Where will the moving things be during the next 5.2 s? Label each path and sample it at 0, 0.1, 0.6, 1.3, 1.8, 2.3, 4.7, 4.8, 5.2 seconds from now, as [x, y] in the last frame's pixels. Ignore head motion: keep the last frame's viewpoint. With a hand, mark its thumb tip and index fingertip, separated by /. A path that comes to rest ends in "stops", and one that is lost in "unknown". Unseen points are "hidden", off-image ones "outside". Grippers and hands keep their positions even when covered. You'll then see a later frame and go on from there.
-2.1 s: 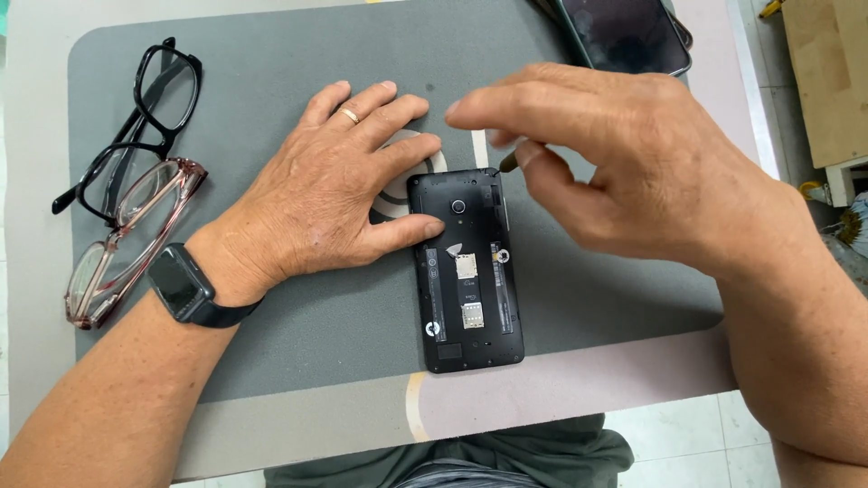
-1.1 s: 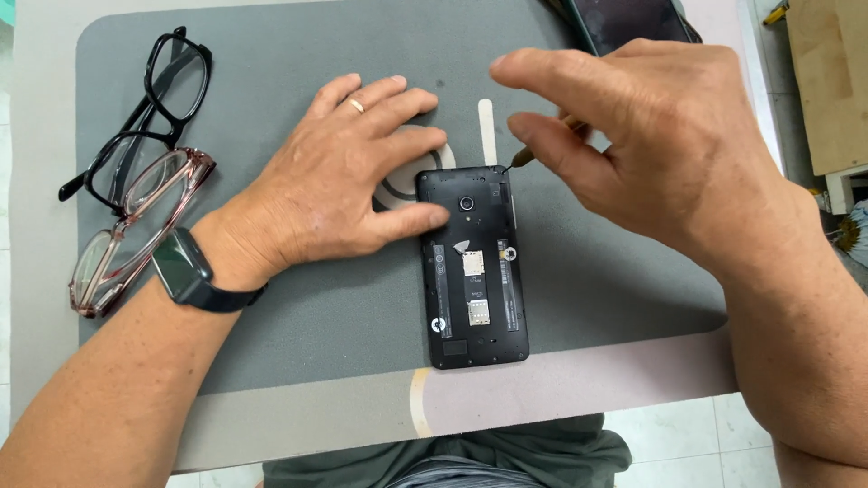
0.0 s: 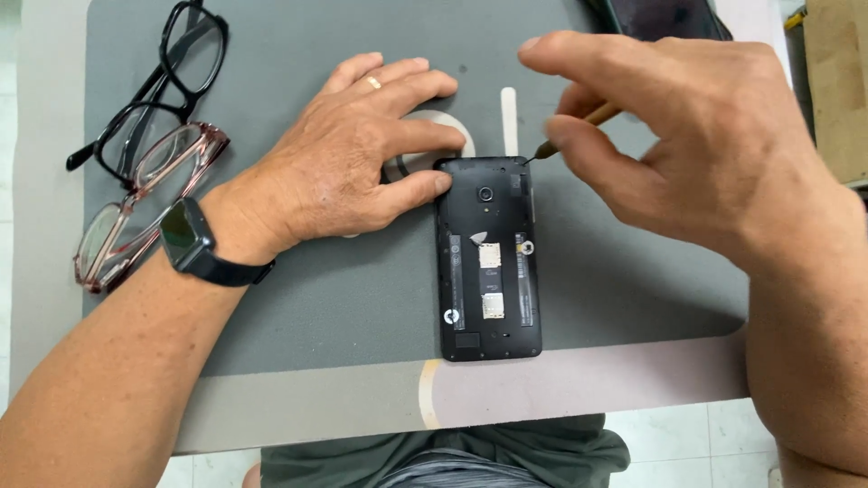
small brass-colored precision screwdriver: [586, 123] [584, 123] [580, 126] [556, 201] [554, 203] [547, 206] hidden hidden [567, 190]
left hand: [442, 180]/[459, 154] [442, 181]/[456, 155] [441, 181]/[450, 162] [453, 201]/[454, 149] [453, 202]/[457, 147] [450, 200]/[458, 145] outside/[833, 260] [415, 291]/[456, 282] [446, 158]/[451, 132]
right hand: [569, 111]/[536, 58] [603, 121]/[532, 64] [576, 97]/[551, 39] [576, 134]/[525, 146] [563, 138]/[520, 156] [567, 141]/[523, 160] [559, 166]/[511, 155] [585, 202]/[499, 189] [543, 173]/[506, 155]

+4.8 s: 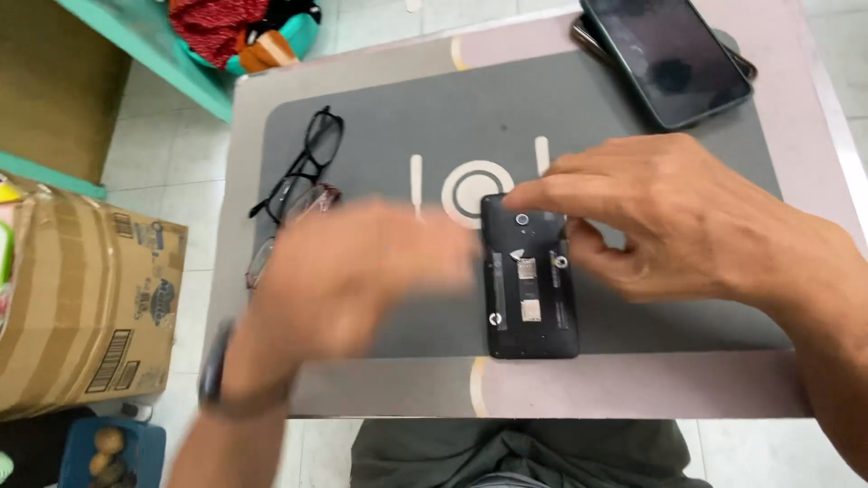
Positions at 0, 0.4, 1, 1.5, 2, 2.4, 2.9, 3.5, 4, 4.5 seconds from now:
small brass-colored precision screwdriver: hidden [574, 206] [561, 223] [559, 224] [559, 220] [559, 216] [558, 225] [554, 222] [572, 224] [580, 219]
left hand: [440, 259]/[475, 263] [492, 194]/[495, 175] [492, 214]/[489, 193] [491, 212]/[490, 193] [493, 214]/[492, 190] [491, 213]/[492, 190] [492, 212]/[491, 191] stops
right hand: [587, 213]/[513, 206] [556, 195]/[523, 184] [553, 182]/[542, 177] [587, 171]/[539, 185] [567, 211]/[512, 219] [563, 208]/[524, 200] [574, 186]/[543, 188] [562, 187]/[529, 179] [586, 211]/[541, 195] [568, 196]/[552, 176]

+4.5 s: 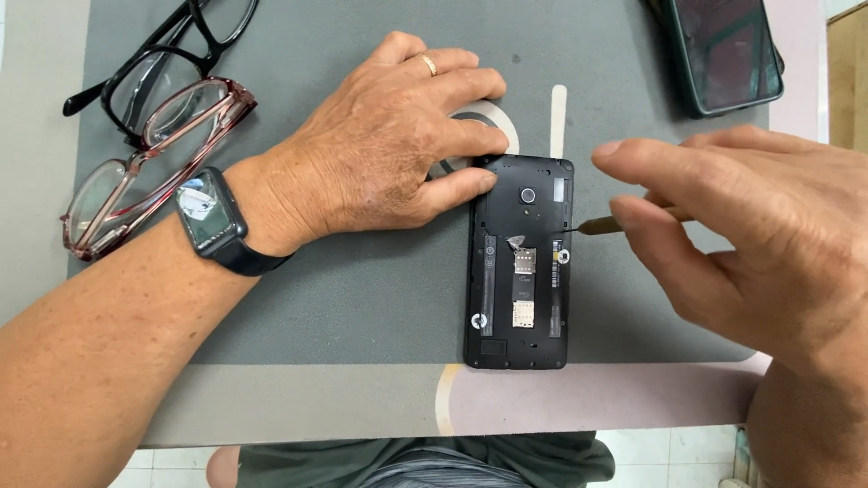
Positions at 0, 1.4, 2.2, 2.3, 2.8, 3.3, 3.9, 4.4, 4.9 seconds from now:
small brass-colored precision screwdriver: [637, 220] [620, 228] [620, 230] [612, 238] [629, 227] [637, 220] hidden hidden [634, 220]
right hand: [624, 184]/[614, 153] [649, 197]/[597, 174] [619, 216]/[587, 188] [642, 239]/[572, 208] [640, 218]/[598, 183] [603, 201]/[609, 163] [658, 220]/[575, 200] [646, 211]/[588, 209] [598, 205]/[607, 162]

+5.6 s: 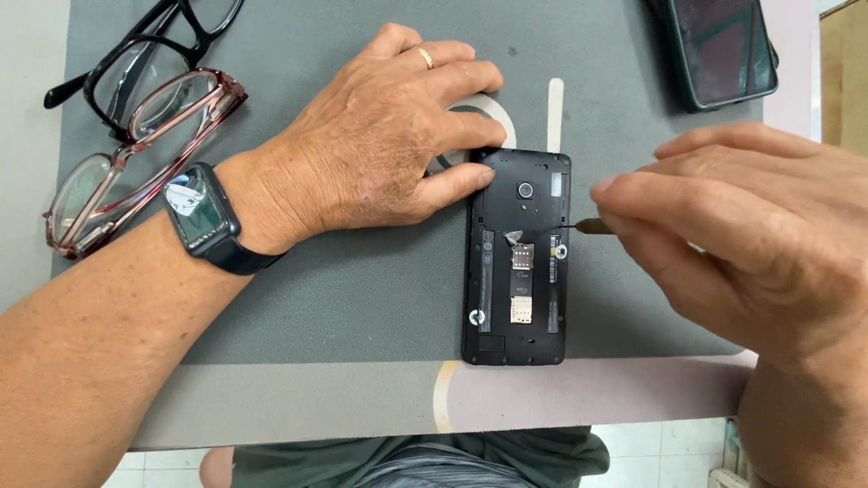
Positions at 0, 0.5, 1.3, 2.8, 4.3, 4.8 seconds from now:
small brass-colored precision screwdriver: [605, 226] [643, 216] [640, 215] [624, 226] [602, 232] [611, 225]
right hand: [599, 192]/[614, 193] [659, 213]/[636, 140] [614, 187]/[625, 144] [644, 210]/[600, 175] [636, 212]/[581, 195] [631, 186]/[594, 170]

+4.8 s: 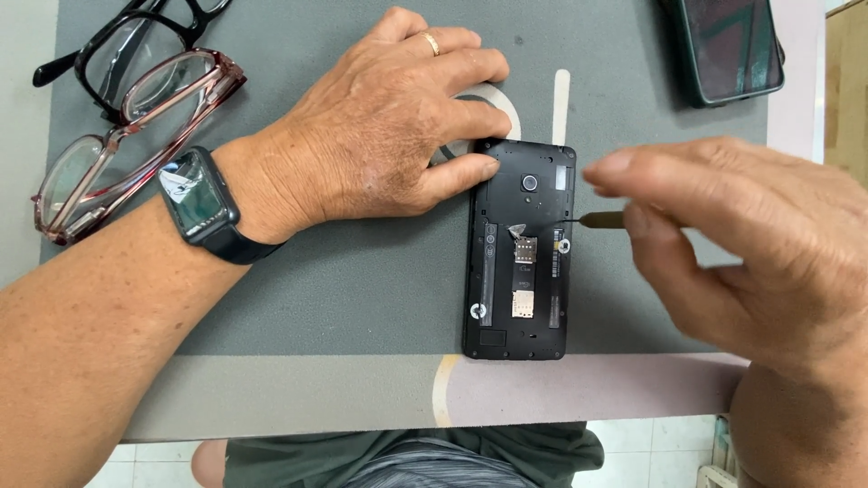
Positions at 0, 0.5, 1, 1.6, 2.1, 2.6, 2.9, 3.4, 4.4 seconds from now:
small brass-colored precision screwdriver: [621, 220] [646, 211] [641, 215] [642, 219] [646, 213] [649, 211] [645, 206] [569, 199] [511, 219]
left hand: [494, 169]/[496, 138] [495, 168]/[494, 137] [496, 170]/[495, 136] [496, 170]/[497, 136] [495, 171]/[495, 139] [493, 168]/[492, 141] [494, 166]/[480, 144] [488, 153]/[471, 140] [490, 163]/[483, 134]
right hand: [642, 181]/[605, 164] [626, 182]/[630, 136] [600, 207]/[615, 152] [645, 202]/[625, 166] [630, 186]/[637, 146] [633, 207]/[636, 139] [630, 184]/[635, 138] [551, 163]/[568, 124] [540, 186]/[487, 180]

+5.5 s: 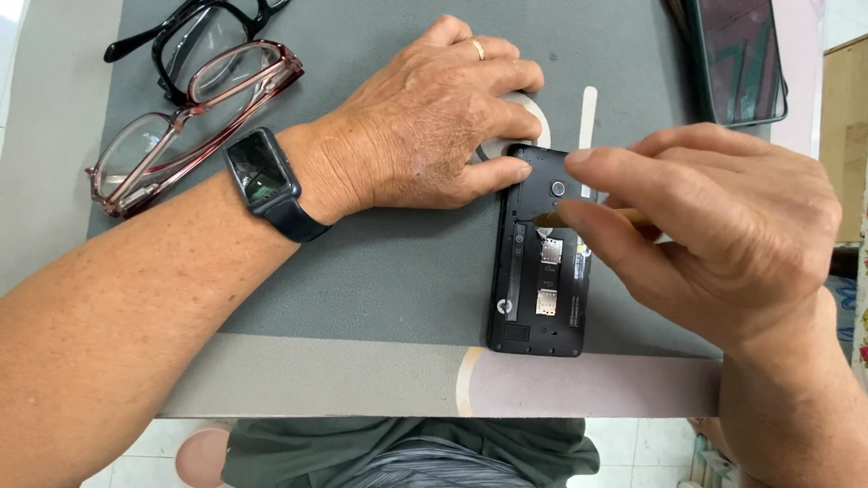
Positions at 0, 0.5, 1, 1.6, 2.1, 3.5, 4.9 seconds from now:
small brass-colored precision screwdriver: [586, 220] [573, 218] [567, 223] [569, 220] [575, 221] [550, 219] [555, 221]
right hand: [557, 188]/[585, 161] [604, 186]/[560, 175] [584, 197]/[556, 181] [568, 199]/[581, 159] [587, 216]/[557, 153] [569, 196]/[564, 176] [572, 206]/[559, 184]

